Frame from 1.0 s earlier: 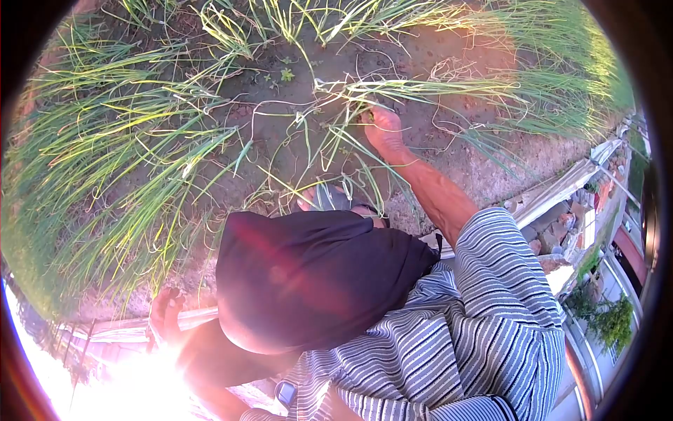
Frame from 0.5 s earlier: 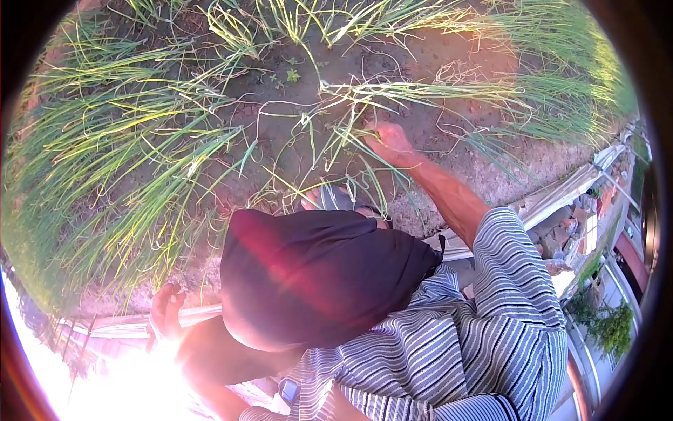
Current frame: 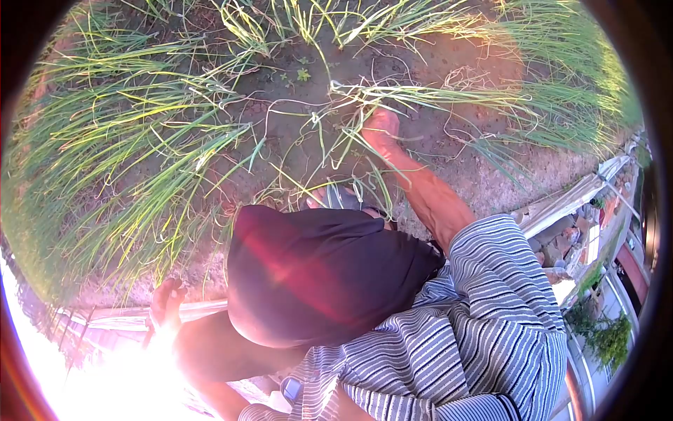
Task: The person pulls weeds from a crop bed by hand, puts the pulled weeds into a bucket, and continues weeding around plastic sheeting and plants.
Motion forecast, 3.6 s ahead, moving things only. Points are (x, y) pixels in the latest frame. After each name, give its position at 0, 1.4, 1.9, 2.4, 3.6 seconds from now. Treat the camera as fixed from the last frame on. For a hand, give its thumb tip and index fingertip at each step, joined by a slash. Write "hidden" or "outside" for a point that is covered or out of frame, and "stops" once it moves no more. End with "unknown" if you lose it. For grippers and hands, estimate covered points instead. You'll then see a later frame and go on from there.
small bunch of weeds: (368, 118) (344, 118) (334, 101) (334, 102) (305, 92)
left hand: (177, 295)/(169, 280) (174, 294)/(172, 284) (175, 296)/(173, 285) (176, 296)/(175, 286) (180, 301)/(180, 290)
right hand: (364, 114)/(365, 107) (340, 119)/(343, 114) (325, 112)/(329, 99) (330, 105)/(327, 97) (306, 110)/(311, 104)

